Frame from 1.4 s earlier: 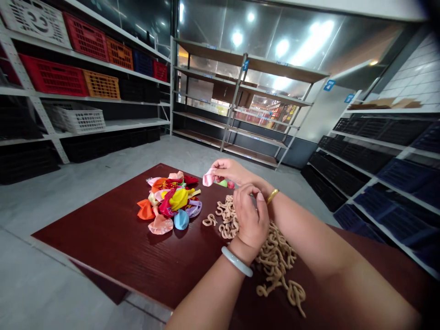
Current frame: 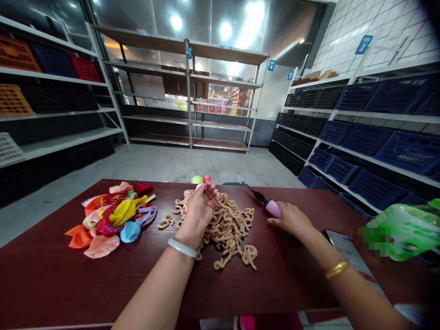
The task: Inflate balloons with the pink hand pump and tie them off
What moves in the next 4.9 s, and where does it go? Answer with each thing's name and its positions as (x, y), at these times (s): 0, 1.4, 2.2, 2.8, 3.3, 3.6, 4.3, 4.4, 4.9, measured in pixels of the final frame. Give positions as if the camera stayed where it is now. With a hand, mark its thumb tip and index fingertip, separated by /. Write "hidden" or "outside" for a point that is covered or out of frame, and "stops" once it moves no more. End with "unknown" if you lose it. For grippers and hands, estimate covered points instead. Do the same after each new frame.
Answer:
light pink balloon: (199, 188) (207, 188) (210, 190) (208, 187) (211, 188) (212, 186) (212, 189) (212, 190) (172, 174)
pink and black hand pump: (274, 209) (247, 205) (250, 205) (249, 205) (251, 205) (251, 205) (250, 207) (249, 207) (240, 206)
left hand: (206, 185)/(209, 185) (213, 183)/(217, 183) (222, 187)/(222, 186) (217, 185)/(215, 185) (226, 189)/(227, 189) (218, 186)/(223, 186) (226, 189)/(226, 190) (225, 189)/(226, 191) (192, 177)/(190, 181)
right hand: (271, 220)/(277, 206) (241, 212)/(245, 202) (243, 212)/(246, 201) (241, 213)/(245, 205) (242, 213)/(245, 200) (240, 213)/(245, 203) (242, 215)/(245, 206) (240, 217)/(243, 206) (236, 215)/(241, 205)

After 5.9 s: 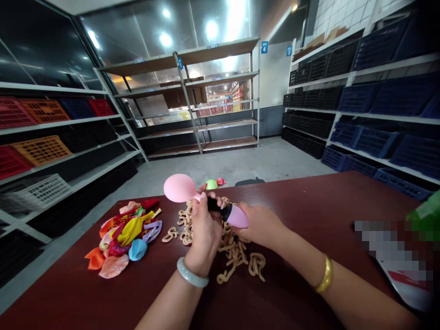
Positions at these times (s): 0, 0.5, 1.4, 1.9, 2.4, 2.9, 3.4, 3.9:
light pink balloon: (180, 188) (192, 189) (156, 187) (183, 187) (146, 189) (180, 189) (126, 191) (177, 187)
pink and black hand pump: (236, 216) (241, 210) (246, 208) (238, 215) (242, 214) (239, 216) (238, 210) (240, 214)
left hand: (206, 193)/(207, 191) (206, 187)/(211, 189) (181, 186)/(181, 191) (210, 190)/(212, 197) (173, 186)/(174, 193) (210, 194)/(212, 202) (165, 186)/(165, 192) (212, 195)/(213, 201)
right hand: (235, 226)/(238, 212) (238, 221)/(242, 206) (249, 218)/(251, 208) (237, 226)/(241, 214) (244, 226)/(246, 215) (237, 226)/(244, 215) (240, 221)/(245, 208) (237, 225)/(244, 214)

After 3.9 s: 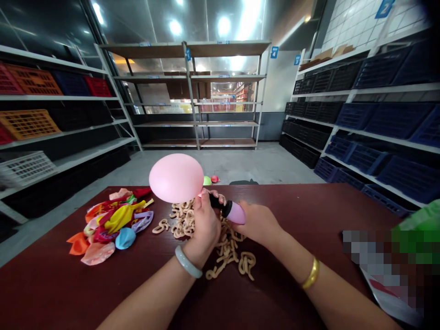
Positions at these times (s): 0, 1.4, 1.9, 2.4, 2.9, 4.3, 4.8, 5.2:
light pink balloon: (177, 178) (148, 176) (154, 175) (171, 177) (130, 177) (187, 178) (164, 169) (117, 176)
left hand: (211, 189)/(211, 196) (186, 181)/(186, 188) (188, 184)/(188, 190) (202, 188)/(203, 194) (174, 179)/(173, 185) (201, 186)/(202, 188) (208, 187)/(206, 191) (170, 180)/(166, 183)

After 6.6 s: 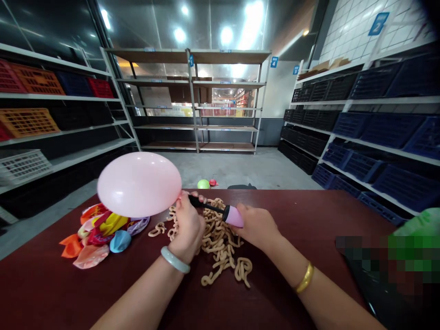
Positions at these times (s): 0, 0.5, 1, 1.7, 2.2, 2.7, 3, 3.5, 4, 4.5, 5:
light pink balloon: (140, 184) (146, 175) (121, 182) (129, 170) (118, 174) (151, 176) (119, 177) (128, 179) (141, 176) (96, 178) (137, 180)
left hand: (190, 190)/(189, 196) (195, 188)/(193, 194) (175, 184)/(174, 191) (186, 184)/(184, 191) (181, 183)/(179, 188) (207, 192)/(205, 198) (177, 184)/(175, 189) (185, 185)/(184, 191) (198, 189)/(199, 195) (167, 180)/(167, 187) (207, 193)/(206, 200)

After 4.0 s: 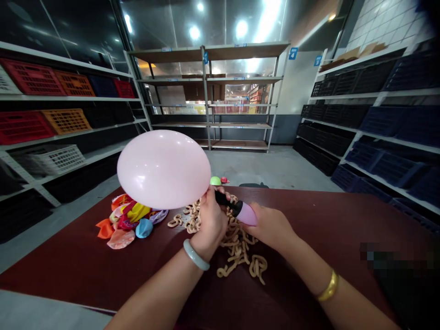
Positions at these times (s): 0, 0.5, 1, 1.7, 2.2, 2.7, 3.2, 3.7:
light pink balloon: (164, 170) (127, 170) (161, 173) (151, 170) (175, 174) (174, 163) (183, 168) (224, 166)
pink and black hand pump: (245, 214) (250, 212) (245, 216) (252, 213) (251, 214) (252, 216) (283, 209) (301, 224)
left hand: (215, 184)/(216, 190) (186, 174)/(186, 181) (224, 188)/(222, 196) (203, 181)/(202, 186) (222, 191)/(223, 193) (209, 183)/(210, 186) (209, 181)/(213, 174) (250, 203)/(255, 194)
right hand: (244, 223)/(251, 213) (247, 222)/(256, 212) (243, 225)/(250, 215) (250, 222)/(258, 214) (247, 222)/(244, 197) (250, 222)/(243, 202) (284, 216)/(278, 202) (249, 210)/(249, 202)

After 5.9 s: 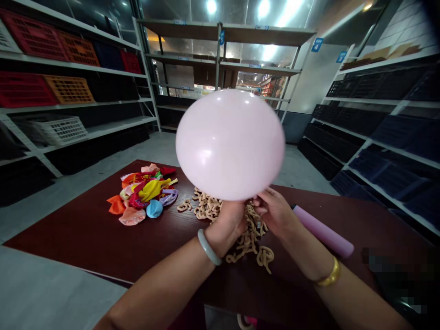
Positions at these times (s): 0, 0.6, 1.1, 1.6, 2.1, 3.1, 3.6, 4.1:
light pink balloon: (230, 145) (161, 132) (178, 141) (214, 141) (208, 149) (226, 144) (215, 143) (221, 137)
short piece of tan rope: hidden hidden (243, 167) (229, 183) (220, 187) (222, 177) (217, 173) (215, 172)
right hand: (254, 189)/(255, 193) (233, 189)/(229, 186) (241, 149)/(243, 154) (229, 173)/(231, 175) (220, 178)/(218, 179) (215, 167)/(214, 171) (223, 173)/(222, 180) unknown

